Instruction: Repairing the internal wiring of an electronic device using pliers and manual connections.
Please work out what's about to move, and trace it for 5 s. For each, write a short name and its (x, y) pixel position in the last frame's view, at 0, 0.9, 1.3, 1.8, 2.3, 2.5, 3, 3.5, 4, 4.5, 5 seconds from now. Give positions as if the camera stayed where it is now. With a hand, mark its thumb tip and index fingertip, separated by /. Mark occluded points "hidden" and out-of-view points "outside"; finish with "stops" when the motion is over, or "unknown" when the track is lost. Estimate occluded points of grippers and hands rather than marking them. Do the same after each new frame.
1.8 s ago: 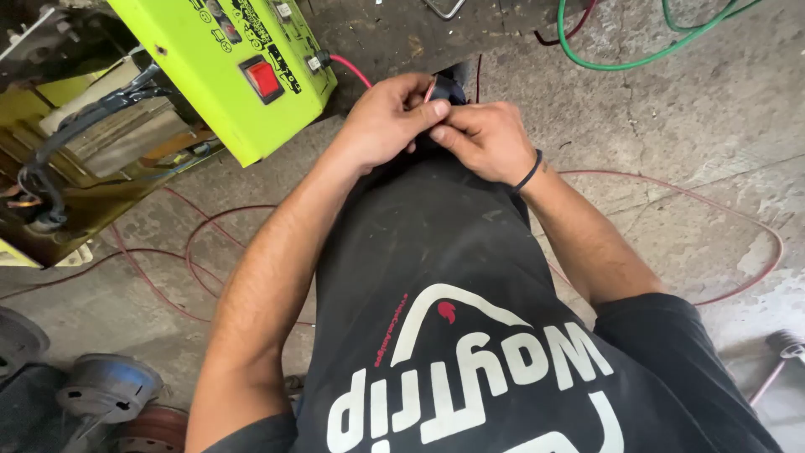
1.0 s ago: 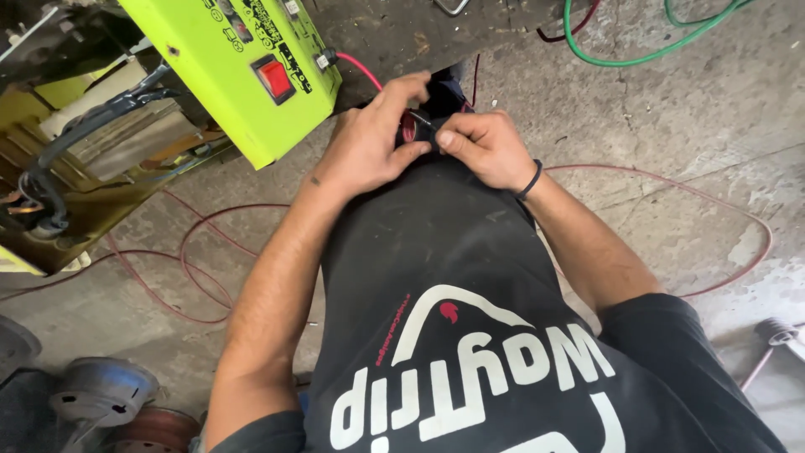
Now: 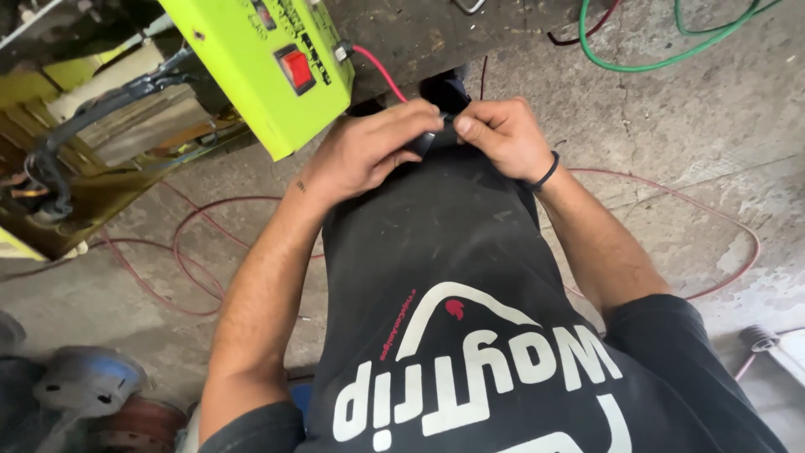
black electrical tape roll: (421, 142) (443, 102) (432, 100) hidden hidden hidden hidden (412, 133) (437, 106) (424, 123) (410, 142)
red charger wire: (405, 101) (425, 119) (421, 120) (417, 115) (430, 120) (438, 116) (434, 120) (419, 115) (426, 122) (419, 138) (424, 132)
left hand: (427, 156)/(441, 123) (415, 125)/(447, 74) (439, 127)/(451, 72) (437, 156)/(435, 138) (420, 125)/(424, 89) (442, 89)/(466, 42) (413, 131)/(426, 117) (416, 144)/(398, 131) (400, 105)/(421, 83) (399, 135)/(418, 107) (411, 152)/(423, 128)
right hand: (456, 120)/(455, 137) (446, 141)/(470, 150) (450, 131)/(474, 143) (450, 134)/(456, 146) (448, 137)/(466, 141) (454, 133)/(467, 136) (450, 131)/(458, 133) (451, 139)/(450, 147) (443, 144)/(463, 152) (430, 153)/(445, 156) (437, 141)/(441, 148)

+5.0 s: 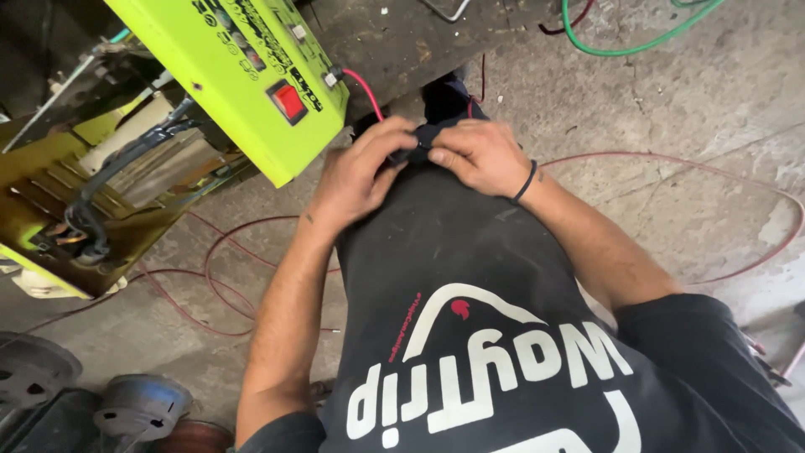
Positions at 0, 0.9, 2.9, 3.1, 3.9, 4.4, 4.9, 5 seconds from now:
black electrical tape roll: (405, 154) (382, 149) (373, 153) (373, 156) (380, 159) stops
red charger wire: (418, 142) (392, 136) (388, 137) (388, 140) (392, 144) stops
blue-handled cutting pliers: hidden hidden hidden (590, 10) (486, 204) (427, 192) (427, 179) (427, 179)
left hand: (407, 163)/(415, 140) (401, 142)/(391, 120) (389, 165)/(389, 121) (386, 166)/(386, 122) (392, 181)/(397, 128) (394, 175)/(400, 129) stops
right hand: (432, 149)/(437, 155) (409, 143)/(396, 134) unknown

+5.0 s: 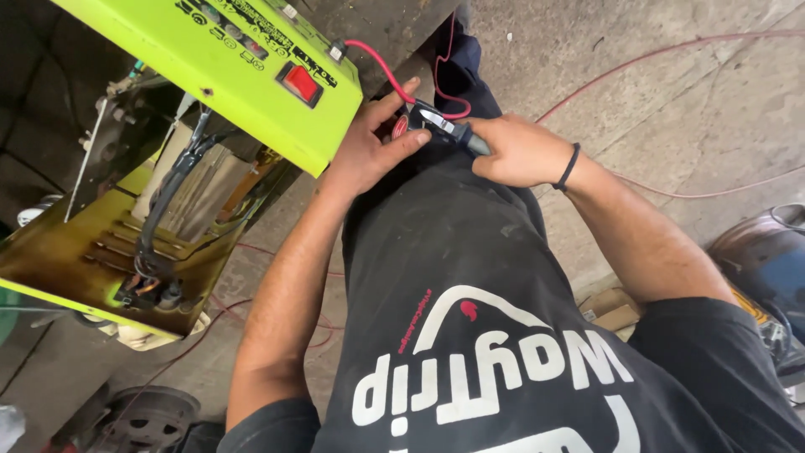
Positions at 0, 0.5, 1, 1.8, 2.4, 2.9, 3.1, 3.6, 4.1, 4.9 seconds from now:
black electrical tape roll: (407, 127) (405, 129) (405, 128) (405, 120) hidden hidden hidden hidden (393, 150) hidden
red charger wire: (418, 103) (409, 103) (409, 100) (415, 107) (419, 87) (411, 89) (415, 89) (416, 87) (425, 76) (428, 64)
blue-handled cutting pliers: (458, 132) (448, 126) (447, 123) (456, 20) outside stops
left hand: (426, 133)/(417, 83) (423, 134)/(418, 84) (424, 130)/(417, 83) (412, 125)/(411, 106) (382, 132)/(374, 119) (361, 158)/(368, 144) (354, 171)/(360, 160) (364, 157)/(374, 150) (413, 138)/(402, 119) (435, 58)/(437, 50)
right hand: (483, 161)/(481, 148) (473, 154)/(451, 143) (469, 151)/(448, 145) unknown

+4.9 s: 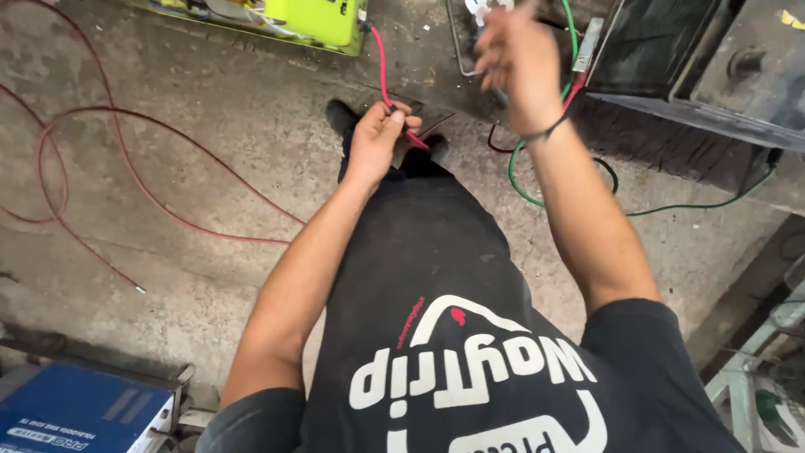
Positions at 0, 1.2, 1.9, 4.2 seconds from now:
red charger wire: (392, 111) (394, 120) (408, 107) hidden
red air hose with coupler: (116, 113) (116, 113) (116, 113) (91, 258)
left hand: (399, 113)/(405, 112) (401, 122)/(407, 126) (411, 133)/(409, 123) (27, 314)/(17, 301)
right hand: (520, 26)/(485, 35) (414, 180)/(403, 171) (421, 191)/(427, 169) (57, 276)/(61, 267)

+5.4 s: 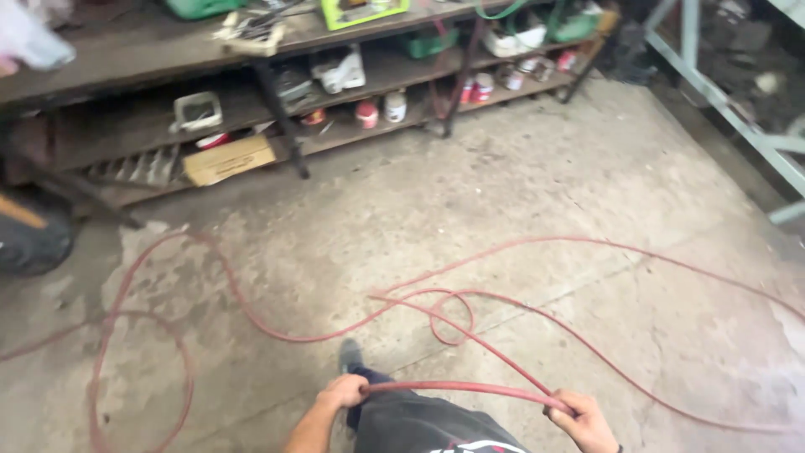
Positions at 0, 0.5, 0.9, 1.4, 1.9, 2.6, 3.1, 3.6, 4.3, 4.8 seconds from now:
red air hose with coupler: (503, 391) (513, 324) (523, 189) (582, 173) (603, 115) (506, 108) (448, 65) (488, 67) (606, 120) (765, 117)
left hand: (362, 397)/(367, 397) (452, 316)/(444, 313) (535, 237)/(541, 225) (492, 224)/(488, 224) (538, 170)/(530, 172) (412, 154)/(410, 163) (376, 148)/(375, 155) (396, 116)/(393, 124) (513, 99)/(506, 105) (646, 97)/(641, 101)
right hand: (547, 410)/(546, 416) (545, 365)/(550, 343) (532, 251)/(536, 247) (592, 204)/(591, 210) (608, 144)/(612, 152) (515, 142)/(520, 148) (475, 104)/(480, 117) (490, 108)/(492, 120) (600, 136)/(594, 148) (727, 147)/(719, 157)

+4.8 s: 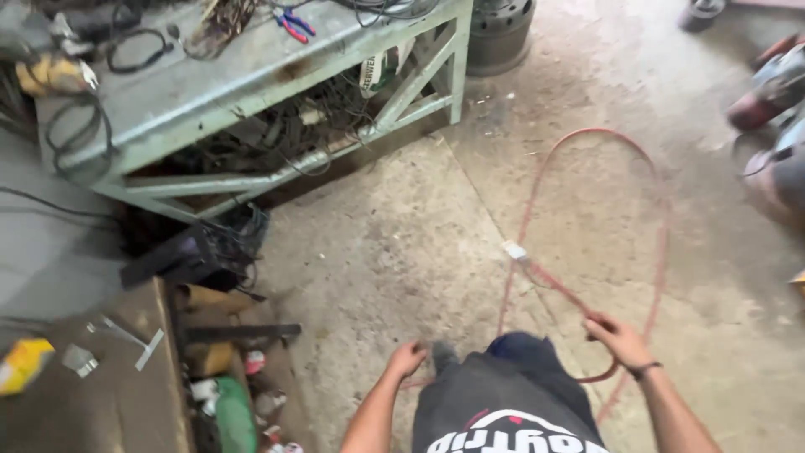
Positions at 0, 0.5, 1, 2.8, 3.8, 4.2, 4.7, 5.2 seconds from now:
red air hose with coupler: (560, 288) (559, 193) (611, 77) (571, 98) outside outside outside outside
air blow gun with long metal nozzle: hidden outside outside (732, 167) outside outside outside outside
left hand: (426, 350)/(423, 349) (449, 232)/(443, 236) outside (693, 148)/(683, 161) outside outside outside outside
right hand: (585, 326)/(580, 321) (584, 195)/(575, 199) (601, 74)/(604, 85) (581, 110)/(576, 121) outside outside outside outside

